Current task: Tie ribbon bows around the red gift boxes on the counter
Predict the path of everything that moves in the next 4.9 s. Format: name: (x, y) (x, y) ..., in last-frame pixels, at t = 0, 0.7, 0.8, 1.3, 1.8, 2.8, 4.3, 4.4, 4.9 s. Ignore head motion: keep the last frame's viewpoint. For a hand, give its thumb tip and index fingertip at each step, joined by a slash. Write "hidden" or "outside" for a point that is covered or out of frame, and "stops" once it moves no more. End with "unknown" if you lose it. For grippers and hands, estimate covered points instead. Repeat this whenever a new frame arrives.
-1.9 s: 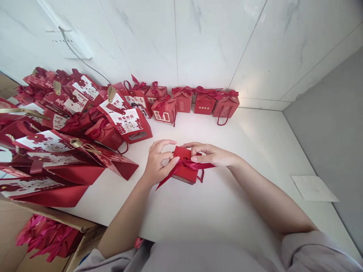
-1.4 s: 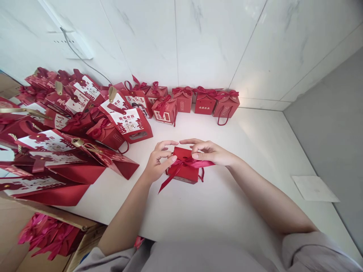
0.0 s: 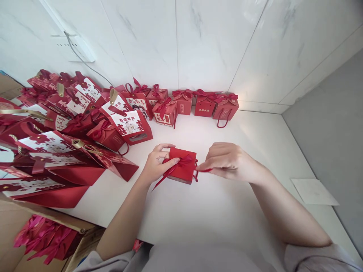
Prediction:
left hand: (177, 158)/(169, 167) (175, 174)/(166, 170) (173, 178)/(168, 176) (175, 179)/(172, 190) (166, 171)/(161, 164) (174, 172)/(174, 172) (176, 156)/(170, 167) stops
right hand: (204, 171)/(198, 174) (189, 160)/(187, 158) (188, 163)/(190, 162) (187, 159)/(194, 167) (189, 164)/(192, 167) (189, 158)/(196, 165) (191, 156)/(197, 167) (191, 157)/(198, 166) (188, 159)/(196, 172)

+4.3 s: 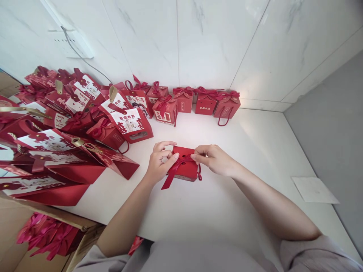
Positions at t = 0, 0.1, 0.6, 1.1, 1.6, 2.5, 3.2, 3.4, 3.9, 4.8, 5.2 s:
red gift box with ribbon bow and cord handles: (184, 163) (184, 163) (184, 164) (181, 164) (180, 164) (180, 165) (179, 165) (179, 165) (181, 166) (182, 157) (181, 154)
left hand: (177, 155)/(171, 166) (177, 154)/(170, 165) (179, 155)/(170, 168) (175, 152)/(169, 165) (173, 150)/(172, 164) (171, 152)/(166, 165) (162, 169)/(157, 182) (168, 173)/(168, 186) (167, 173)/(163, 187) (174, 156)/(166, 164) (175, 151)/(167, 159)
right hand: (192, 155)/(198, 165) (192, 155)/(199, 165) (189, 157)/(197, 170) (193, 165)/(201, 178) (195, 150)/(190, 150) (188, 157)/(187, 165) (187, 158)/(185, 165) (186, 158)/(187, 167) (186, 156)/(188, 165) (181, 175)/(176, 176) (177, 167)/(170, 165)

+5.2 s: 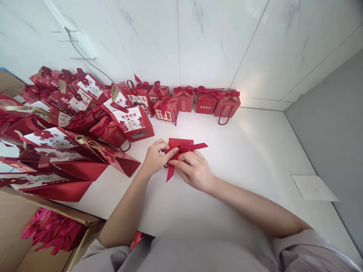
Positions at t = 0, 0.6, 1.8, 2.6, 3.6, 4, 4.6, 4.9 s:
left hand: (176, 148)/(167, 156) (177, 149)/(166, 156) (173, 146)/(170, 157) (174, 146)/(170, 156) (171, 144)/(169, 156) (168, 157)/(165, 169) (176, 167)/(169, 175) (176, 170)/(170, 174)
right hand: (177, 164)/(170, 162) (200, 186)/(192, 185) (188, 153)/(186, 156) (188, 148)/(192, 156) (194, 142)/(194, 154) (190, 142)/(190, 152) (187, 142)/(194, 151) (188, 141)/(192, 146)

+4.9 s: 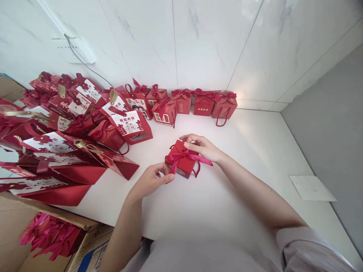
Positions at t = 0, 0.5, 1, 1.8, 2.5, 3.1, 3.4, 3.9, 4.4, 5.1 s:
red gift box with ribbon bow and cord handles: (181, 159) (182, 153) (180, 159) (181, 160) (176, 154) (182, 150) (183, 150) (183, 148) (179, 151) (179, 141)
left hand: (174, 173)/(168, 177) (172, 153)/(170, 162) (180, 155)/(176, 157) (178, 180)/(177, 141) (176, 166)/(167, 136) (178, 155)/(165, 135) (171, 154)/(167, 158) (162, 152)/(160, 161) (179, 169)/(165, 136) (175, 148)/(167, 135)
right hand: (186, 144)/(190, 148) (175, 177)/(171, 173) (189, 175)/(186, 178) (201, 168)/(202, 174) (207, 155)/(197, 141) (186, 168)/(193, 131) (186, 165)/(194, 130) (186, 163)/(196, 130) (186, 166)/(191, 134) (208, 145)/(210, 126)

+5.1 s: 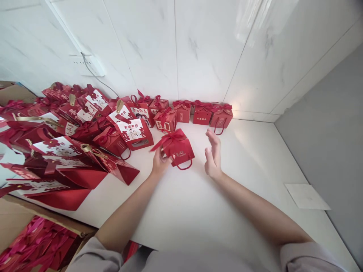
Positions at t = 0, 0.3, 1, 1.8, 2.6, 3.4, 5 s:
red gift box with ribbon bow and cord handles: (179, 148) (184, 145) (187, 140) (173, 144) (170, 155) (179, 173) hidden
left hand: (175, 154)/(168, 142) (173, 142)/(176, 140) (184, 152)/(176, 137) (166, 145)/(182, 147) (154, 145)/(156, 138) (189, 185)/(172, 155) (102, 238)/(92, 227)
right hand: (205, 151)/(208, 134) (195, 149)/(193, 137) (189, 155)/(202, 136) (194, 156)/(201, 139) (206, 145)/(198, 148) (203, 148)/(197, 149) (193, 157)/(192, 157)

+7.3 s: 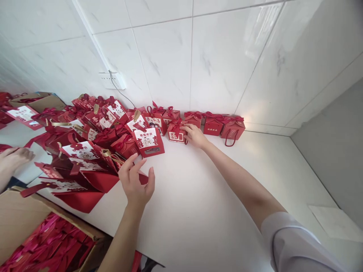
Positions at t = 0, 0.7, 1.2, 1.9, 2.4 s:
red gift box with cream label and bow: (178, 132) (184, 158) (198, 170) (200, 171) (213, 176)
left hand: (152, 169)/(145, 160) (172, 159)/(172, 150) (192, 171)/(194, 160) (189, 162)/(189, 169) (170, 162)/(167, 167)
right hand: (186, 136)/(181, 128) (194, 159)/(179, 138) (211, 165)/(207, 161) (218, 168)/(219, 167) (241, 178)/(238, 180)

